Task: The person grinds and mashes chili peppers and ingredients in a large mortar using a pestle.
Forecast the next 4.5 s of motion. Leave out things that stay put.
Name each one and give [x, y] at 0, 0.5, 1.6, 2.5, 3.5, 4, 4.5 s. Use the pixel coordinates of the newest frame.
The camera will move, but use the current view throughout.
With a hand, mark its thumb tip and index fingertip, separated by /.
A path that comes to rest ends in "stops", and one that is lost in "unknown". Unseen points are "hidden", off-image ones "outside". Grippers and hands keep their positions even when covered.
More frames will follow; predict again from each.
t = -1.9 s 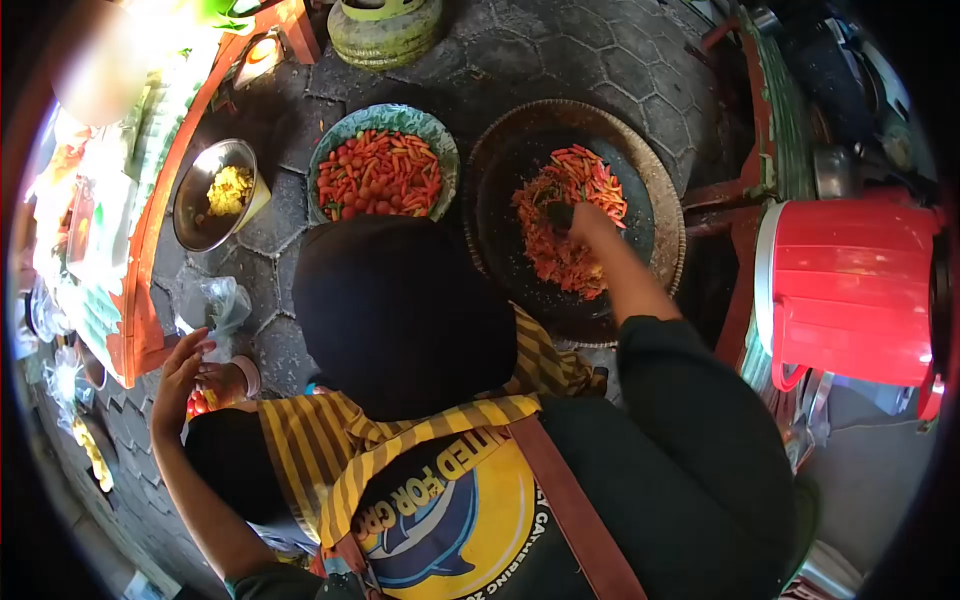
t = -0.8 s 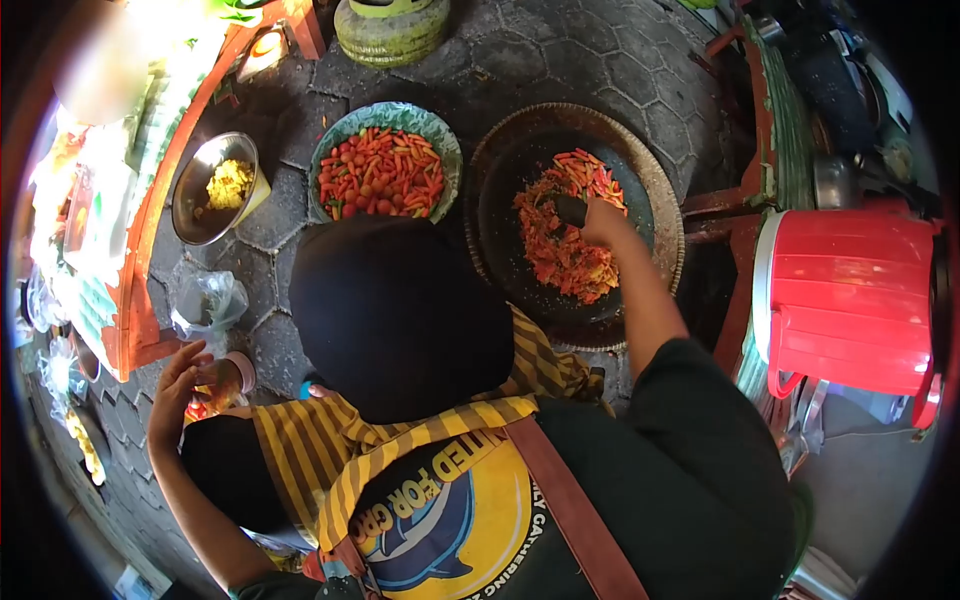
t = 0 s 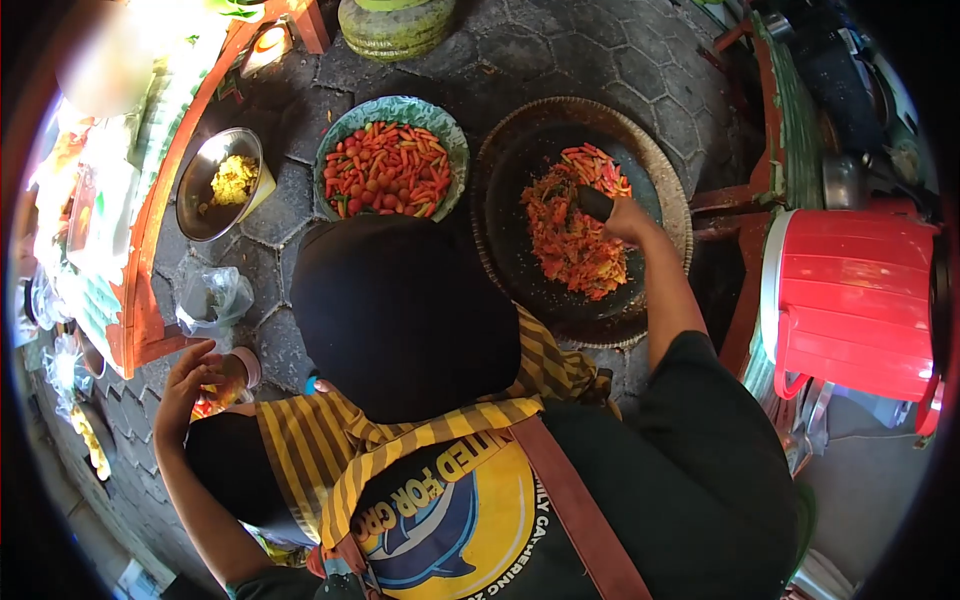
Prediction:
dark stone pestle: [597, 204] [587, 200] [566, 218] [559, 215] [573, 210] [562, 183] [569, 187]
right hand: [606, 232]/[610, 227] [601, 231]/[601, 216] [574, 245]/[583, 231] [566, 236]/[577, 219] [591, 233]/[598, 227] [575, 211]/[578, 195] [569, 212]/[579, 204]

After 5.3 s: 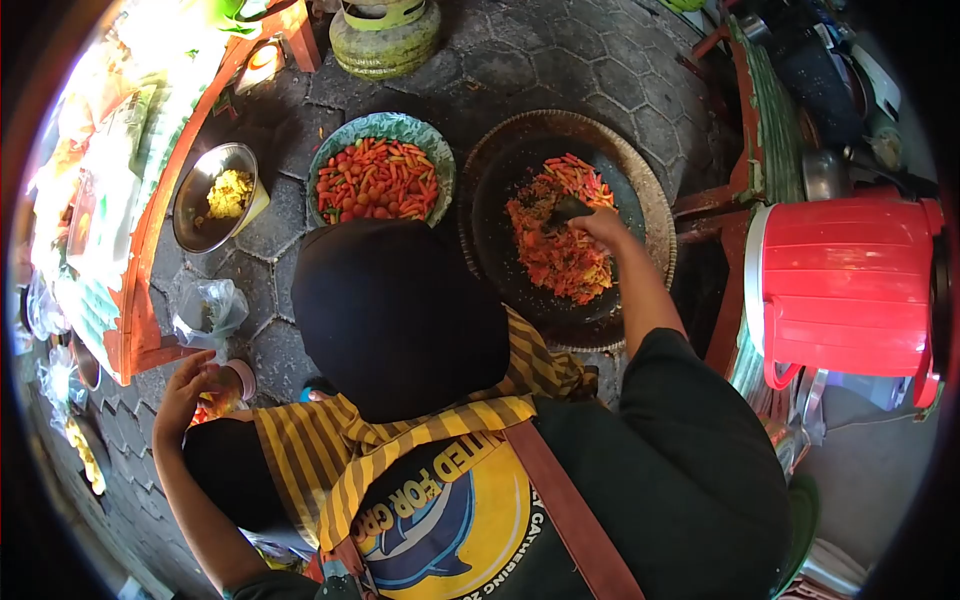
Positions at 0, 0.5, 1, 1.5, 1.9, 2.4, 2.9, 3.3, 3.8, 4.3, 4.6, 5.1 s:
dark stone pestle: [573, 211] [575, 215] [581, 203] [565, 211] [581, 226] [565, 225] [549, 238] [562, 228] [547, 233] [551, 234] [570, 213] [570, 228]
right hand: [573, 227]/[584, 231] [595, 234]/[595, 227] [593, 227]/[598, 208] [577, 233]/[583, 212] [597, 259]/[600, 254] [576, 250]/[576, 232] [568, 252]/[570, 237] [577, 248]/[581, 230] [564, 248]/[569, 235] [564, 257]/[570, 236] [581, 239]/[586, 217] [568, 250]/[571, 250]

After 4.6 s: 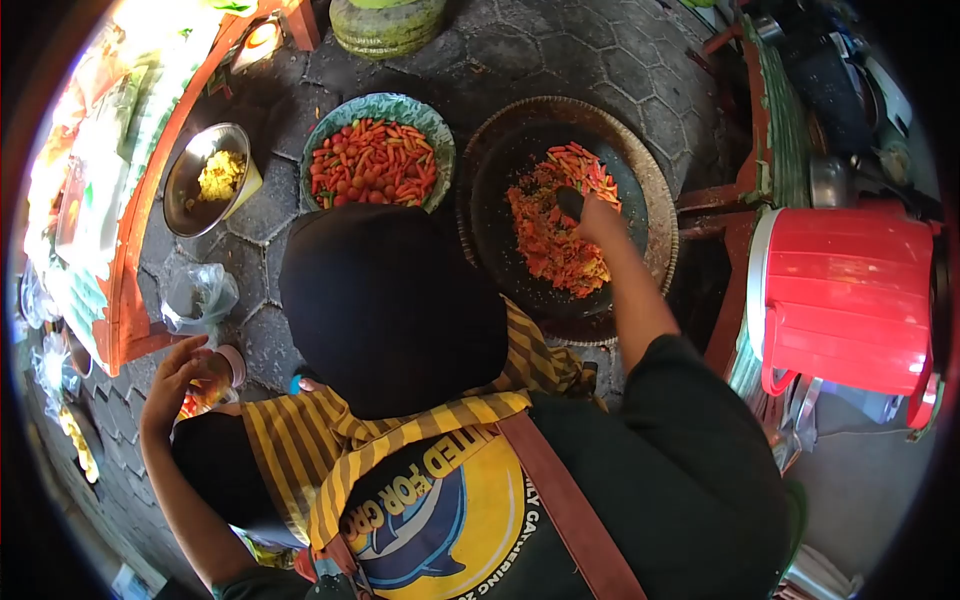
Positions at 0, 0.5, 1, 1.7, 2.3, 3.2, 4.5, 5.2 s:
dark stone pestle: [573, 204] [572, 219] [552, 218] [574, 197] [574, 234] [550, 228] [559, 233] [572, 205]
left hand: [197, 363]/[204, 340] [193, 363]/[202, 338] [198, 358]/[205, 334] [198, 359]/[205, 335] [180, 371]/[192, 323] [178, 363]/[187, 317] [194, 367]/[201, 333] [192, 366]/[199, 331]
right hand: [583, 231]/[589, 209] [568, 242]/[572, 242] [566, 227]/[570, 211] [584, 235]/[588, 222] [569, 254]/[572, 256] [560, 246]/[567, 233] [572, 255]/[579, 230] [588, 226]/[589, 212]

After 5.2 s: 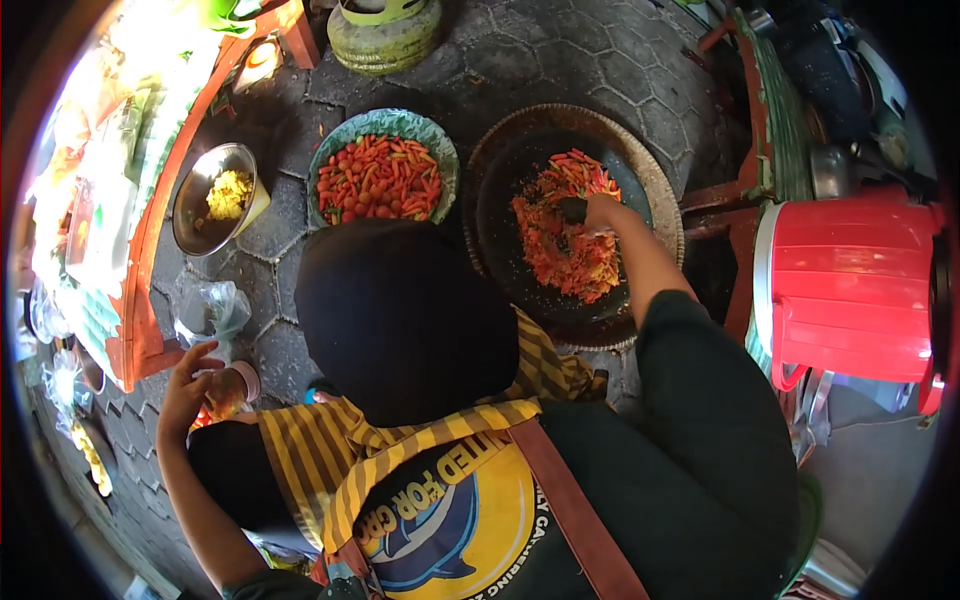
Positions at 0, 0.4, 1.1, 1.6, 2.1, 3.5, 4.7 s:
dark stone pestle: [576, 211] [581, 211] [589, 208] [567, 208] [554, 219] [556, 234] [580, 205]
right hand: [593, 232]/[594, 217] [587, 235]/[595, 230] [599, 239]/[605, 214] [584, 230]/[585, 210] [568, 240]/[576, 227] [563, 251]/[575, 232] [594, 241]/[593, 224]

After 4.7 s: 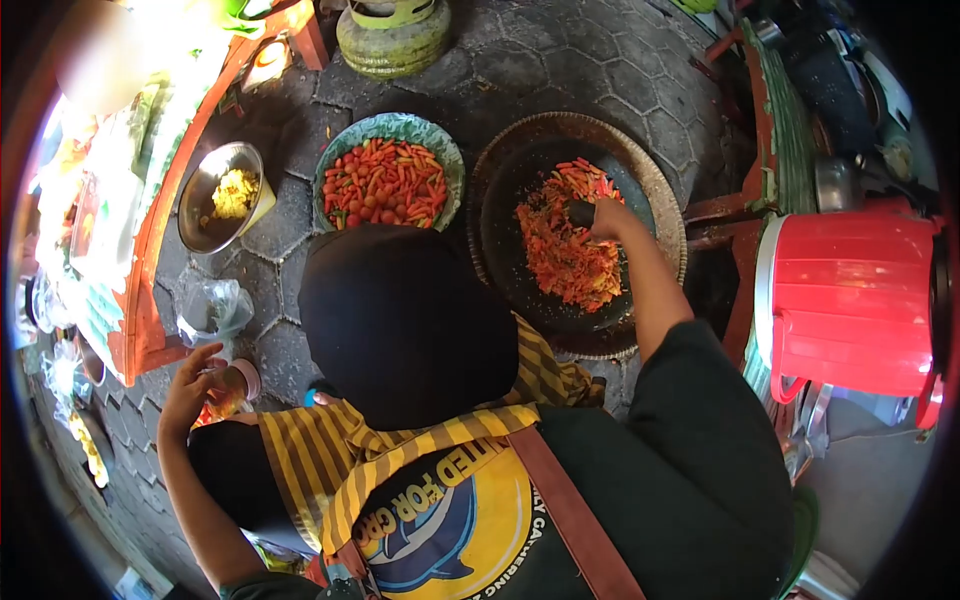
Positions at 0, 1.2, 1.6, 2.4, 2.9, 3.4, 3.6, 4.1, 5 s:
dark stone pestle: [583, 214] [574, 236] [572, 240] [563, 236] [571, 228] [574, 222] [557, 230] [559, 237] [566, 231]
left hand: [212, 380]/[218, 347] [207, 378]/[216, 343] [206, 377]/[214, 343] [285, 285]/[298, 255] [347, 277]/[371, 266] [389, 280]/[406, 265] [399, 261]/[413, 246] [364, 255]/[372, 235] [119, 371]/[105, 332]
right hand: [596, 251]/[597, 234] [596, 259]/[598, 249] [597, 256]/[597, 246] [583, 253]/[585, 239] [581, 252]/[587, 248] [591, 246]/[591, 230] [569, 241]/[576, 229] [584, 261]/[583, 251] [586, 258]/[587, 248]

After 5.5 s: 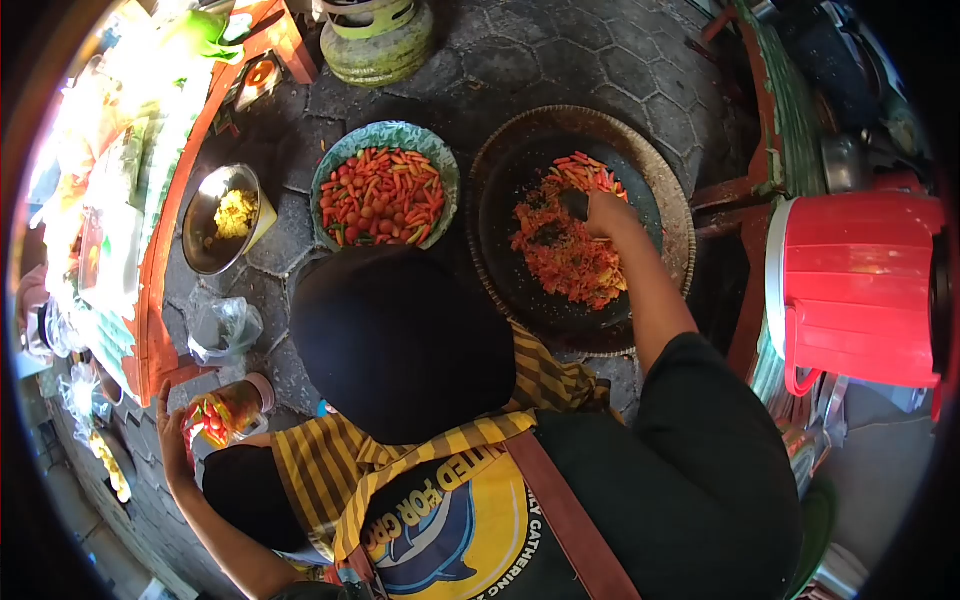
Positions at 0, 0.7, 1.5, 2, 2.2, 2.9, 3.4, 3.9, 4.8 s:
dark stone pestle: [578, 206] [567, 202] [547, 211] [538, 232] [556, 195] [551, 183] [542, 212] [577, 185] [540, 196]
left hand: [180, 411]/[168, 381] [186, 410]/[182, 382] [195, 415]/[191, 386] [195, 409]/[193, 381] [192, 391]/[190, 364] [207, 380]/[210, 353] [195, 377]/[196, 349] [198, 448]/[215, 415] [222, 422]/[227, 401]
right hand: [591, 242]/[592, 218] [583, 229]/[586, 226] [558, 238]/[564, 218] [541, 258]/[548, 241] [565, 204]/[571, 188] [552, 220]/[556, 222] [558, 236]/[560, 215] [587, 210]/[591, 200] [552, 220]/[556, 198]

